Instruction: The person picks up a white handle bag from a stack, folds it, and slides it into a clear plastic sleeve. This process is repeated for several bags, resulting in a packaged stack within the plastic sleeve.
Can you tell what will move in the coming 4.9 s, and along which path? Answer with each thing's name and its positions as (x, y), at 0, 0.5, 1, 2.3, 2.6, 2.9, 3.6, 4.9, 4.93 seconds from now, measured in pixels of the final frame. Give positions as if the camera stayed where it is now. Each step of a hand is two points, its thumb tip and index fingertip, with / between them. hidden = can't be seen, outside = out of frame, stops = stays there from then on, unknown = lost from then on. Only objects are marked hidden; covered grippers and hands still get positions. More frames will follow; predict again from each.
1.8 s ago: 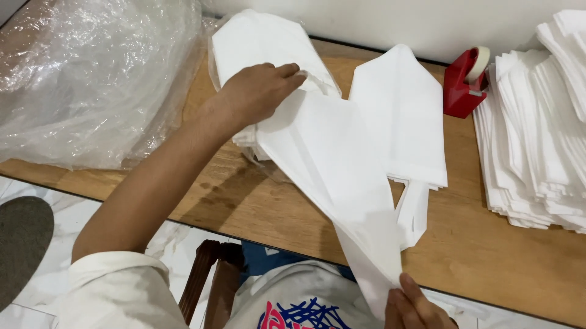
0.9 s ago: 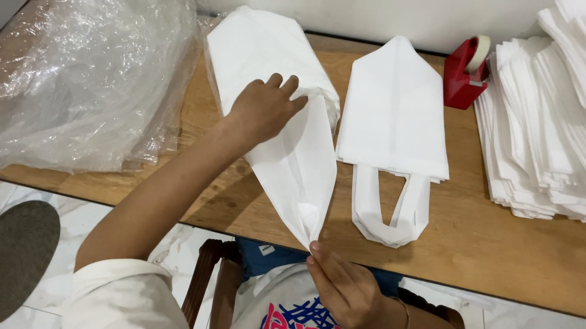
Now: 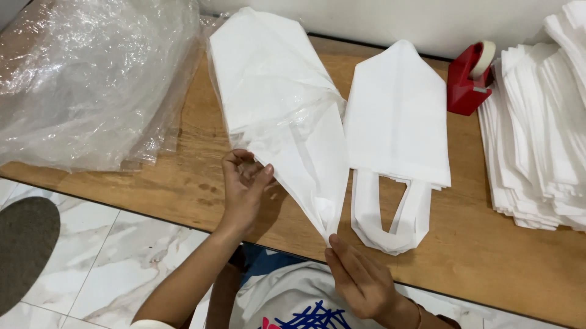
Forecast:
bunch of white handle bags: (293, 142) (298, 154) (299, 160) (289, 136) (287, 126) (284, 120) (276, 101) (271, 78) (271, 79)
left hand: (270, 168)/(247, 155) (263, 171)/(244, 162) (250, 159)/(232, 146) (248, 178)/(231, 170) (248, 167)/(227, 158) (249, 177)/(230, 161) (244, 150)/(265, 138) (281, 134)/(280, 133) (281, 133)/(280, 132)
right hand: (330, 256)/(331, 250) (330, 279)/(341, 234) (348, 156)/(343, 153) (345, 131)/(339, 128) (351, 186)/(347, 162) (342, 173)/(340, 156) (327, 142)/(329, 130) (309, 148)/(318, 135) (303, 156)/(310, 138)

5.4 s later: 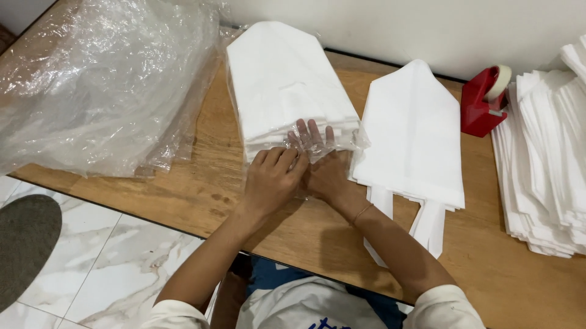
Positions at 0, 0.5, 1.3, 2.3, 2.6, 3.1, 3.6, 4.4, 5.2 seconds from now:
bunch of white handle bags: (412, 133) (412, 133) (412, 133) (412, 133) (412, 133) (417, 131) (419, 131) (427, 128) (428, 124)
left hand: (299, 158)/(303, 158) (299, 175)/(303, 166) (292, 163)/(297, 160) (324, 187)/(327, 180) (376, 200)/(383, 180) (387, 167)/(373, 146) (389, 171)/(379, 152) (373, 170)/(383, 159) (378, 165)/(388, 159)
right hand: (293, 163)/(290, 135) (297, 192)/(305, 179) (298, 179)/(304, 172) (306, 192)/(305, 184) (441, 169)/(447, 158) (453, 176)/(463, 173) (456, 175)/(466, 167) (476, 181)/(479, 165) (454, 186)/(477, 168)

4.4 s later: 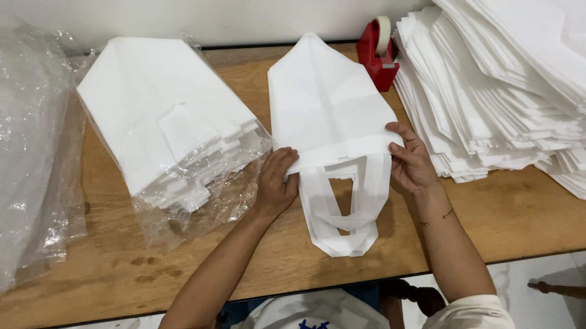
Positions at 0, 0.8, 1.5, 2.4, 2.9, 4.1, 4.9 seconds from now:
bunch of white handle bags: (330, 106) (328, 104) (343, 111) (380, 82) (332, 116) (321, 114) (317, 111)
left hand: (293, 168)/(297, 155) (294, 163)/(299, 155) (327, 167)/(333, 154) (339, 199)/(342, 176) (316, 175)/(307, 157) (335, 185)/(301, 141) (346, 224)/(342, 166)
right hand: (389, 144)/(388, 127) (371, 157)/(384, 135) (398, 155)/(398, 150) (408, 144)/(420, 133) (369, 150)/(365, 148) (358, 169)/(366, 138) (351, 179)/(353, 155)

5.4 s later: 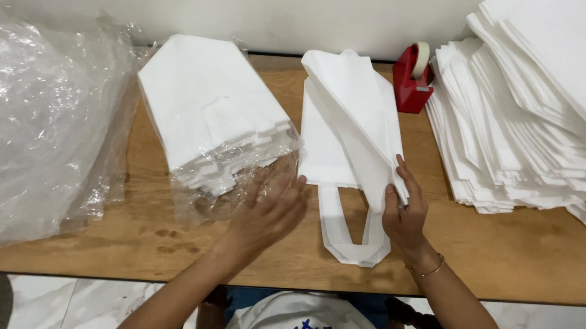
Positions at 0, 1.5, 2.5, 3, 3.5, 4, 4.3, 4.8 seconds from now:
bunch of white handle bags: (361, 123) (274, 198) (261, 178) (255, 170) (244, 176) (251, 185) (254, 182) (242, 163)
clear plastic sleeve of white bags: (216, 119) (215, 107) (214, 105) (213, 115) (208, 116) stops
left hand: (294, 207)/(306, 195) (217, 152)/(234, 140) (237, 140)/(251, 145) (227, 182)/(217, 163) (220, 190)/(200, 175) (198, 179)/(213, 172) (194, 173)/(212, 167) (212, 233)/(220, 222)
right hand: (392, 188)/(398, 170) (331, 317)/(332, 306) (307, 268)/(304, 258) (316, 263)/(314, 253) (307, 282)/(315, 253) (324, 213)/(328, 174) (316, 209)/(308, 187) (306, 178)/(304, 161)

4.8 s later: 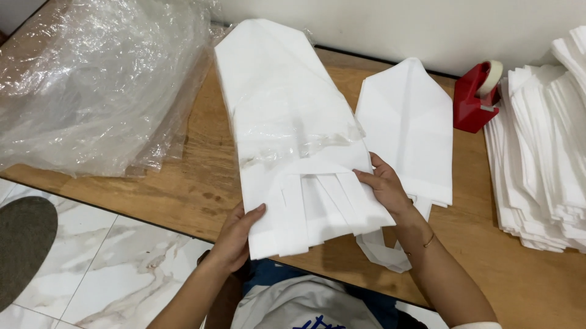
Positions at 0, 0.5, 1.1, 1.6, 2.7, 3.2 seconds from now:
bunch of white handle bags: (299, 144) (296, 131) (288, 120) (289, 116) (283, 89) (279, 80)
left hand: (264, 202)/(268, 195) (259, 181)/(262, 175) (303, 210)/(299, 168) (284, 149)/(286, 150) (293, 147)/(293, 147) (297, 144)/(297, 147)
right hand: (356, 171)/(356, 155) (355, 186)/(362, 156) (351, 173)/(364, 152) (347, 167)/(362, 150) (304, 181)/(304, 161) (302, 164)/(298, 138)

